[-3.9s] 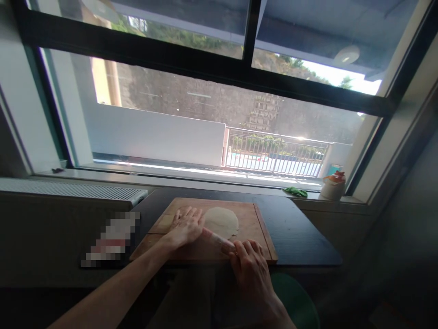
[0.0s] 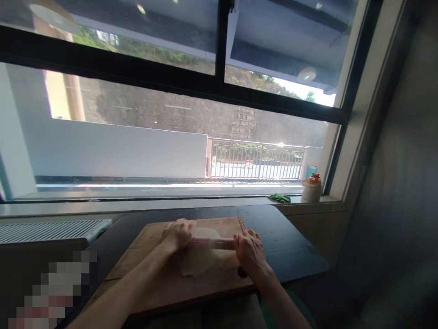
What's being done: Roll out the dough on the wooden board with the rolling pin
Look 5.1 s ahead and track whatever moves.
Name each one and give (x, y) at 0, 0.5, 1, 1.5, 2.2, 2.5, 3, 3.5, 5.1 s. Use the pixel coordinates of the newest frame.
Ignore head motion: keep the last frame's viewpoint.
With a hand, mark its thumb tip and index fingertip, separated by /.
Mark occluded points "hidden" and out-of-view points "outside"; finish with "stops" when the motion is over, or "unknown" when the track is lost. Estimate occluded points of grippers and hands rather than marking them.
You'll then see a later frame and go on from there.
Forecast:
translucent white rolling pin: (211, 243) (206, 237) (206, 243) (207, 234) (205, 243) (205, 240) (206, 235) (205, 244) (206, 236)
left hand: (195, 229)/(194, 228) (191, 227)/(189, 233) (189, 235)/(187, 239) (190, 221)/(189, 226) (186, 231)/(188, 230) (187, 229)/(188, 231) (189, 224)/(187, 233) (186, 231)/(186, 240) unknown
right hand: (237, 237)/(236, 245) (221, 234)/(225, 234) (225, 242)/(227, 244) (225, 221)/(226, 226) (227, 231)/(227, 236) (226, 229)/(226, 237) (226, 224)/(225, 230) (227, 231)/(226, 239) (221, 225)/(226, 225)

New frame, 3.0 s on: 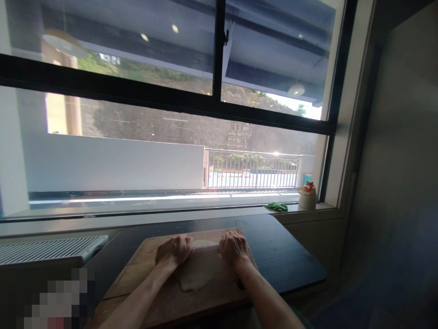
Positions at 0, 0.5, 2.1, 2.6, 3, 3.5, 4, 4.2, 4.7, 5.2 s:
translucent white rolling pin: (205, 249) (205, 258) (205, 249) (205, 254) (206, 249) stops
right hand: (225, 236)/(224, 242) (226, 243)/(225, 251) (220, 237)/(225, 237) (225, 234)/(225, 243) (221, 237)/(226, 232) (225, 233)/(225, 242) (222, 238)/(226, 234) (222, 239)/(226, 238) stops

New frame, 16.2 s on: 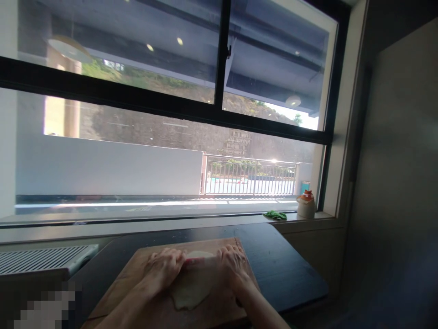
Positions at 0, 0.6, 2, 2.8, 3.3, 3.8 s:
right hand: (221, 251)/(222, 257) (222, 256)/(222, 249) (221, 243)/(221, 252) (220, 242)/(221, 250) (220, 258)/(223, 250) (218, 244)/(222, 247)

